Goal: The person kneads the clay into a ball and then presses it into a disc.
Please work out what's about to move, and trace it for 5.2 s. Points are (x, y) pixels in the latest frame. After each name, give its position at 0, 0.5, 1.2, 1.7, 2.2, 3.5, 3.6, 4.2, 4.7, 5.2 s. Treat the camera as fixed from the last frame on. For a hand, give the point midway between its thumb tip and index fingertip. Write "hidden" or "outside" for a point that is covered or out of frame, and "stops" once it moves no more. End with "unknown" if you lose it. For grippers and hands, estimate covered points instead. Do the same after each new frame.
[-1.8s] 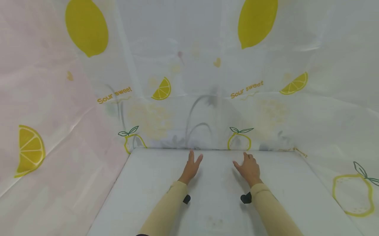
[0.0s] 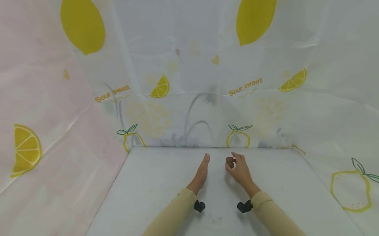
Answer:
brown clay lump: (230, 162) (216, 168) (211, 171) (209, 169) (209, 169) (211, 170) (210, 170) (209, 171) (210, 169) (211, 167)
left hand: (205, 155) (205, 155) (204, 154) (201, 153) (206, 157) (199, 150) (199, 150) (204, 156) (201, 154) (201, 148)
right hand: (227, 160) (214, 163) (212, 164) (209, 160) unknown

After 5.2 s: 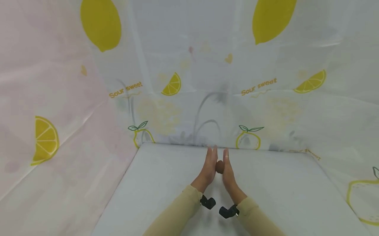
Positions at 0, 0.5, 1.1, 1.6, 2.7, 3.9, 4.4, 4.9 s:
left hand: (210, 147) (209, 148) (215, 155) (213, 151) (204, 149) (209, 145) (208, 149) (213, 152)

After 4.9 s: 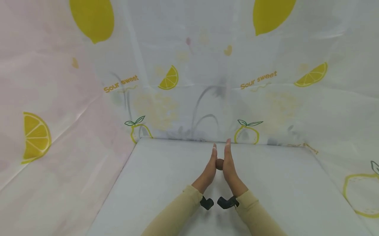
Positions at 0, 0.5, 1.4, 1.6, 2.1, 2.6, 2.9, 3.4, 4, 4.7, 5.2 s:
left hand: (211, 147) (212, 147) (209, 144) (211, 145) (212, 143) (208, 141) (207, 141) (203, 142) (214, 155) (208, 145) (207, 144)
right hand: (226, 142) (227, 146) (222, 148) (224, 142) (227, 140) (224, 145) (221, 150) (218, 152) (223, 144) (226, 146) (219, 153)

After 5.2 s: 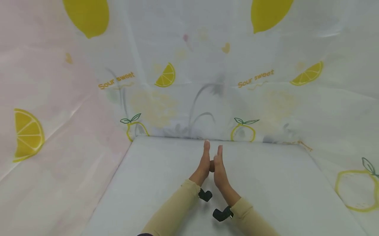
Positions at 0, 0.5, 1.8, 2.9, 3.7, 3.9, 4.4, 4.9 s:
brown clay lump: (212, 167) (216, 164) (212, 164) (218, 163) (213, 164) (214, 163) (219, 162) (214, 164)
right hand: (216, 150) (221, 141) (217, 148) (224, 143) (221, 145) (223, 141) (229, 139) (220, 146)

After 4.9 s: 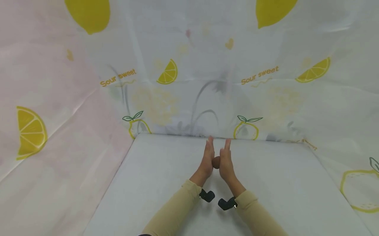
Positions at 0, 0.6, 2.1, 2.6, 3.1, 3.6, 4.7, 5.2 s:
right hand: (223, 144) (218, 146) (225, 145) (227, 141) (234, 136) (223, 144) (224, 142) (219, 145)

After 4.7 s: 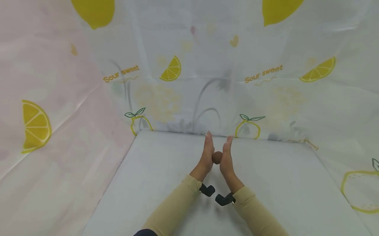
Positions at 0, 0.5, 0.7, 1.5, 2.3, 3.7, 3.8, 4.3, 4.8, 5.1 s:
left hand: (205, 133) (205, 132) (208, 139) (206, 132) (208, 142) (209, 141) (210, 142) (208, 140) (207, 134) (208, 140)

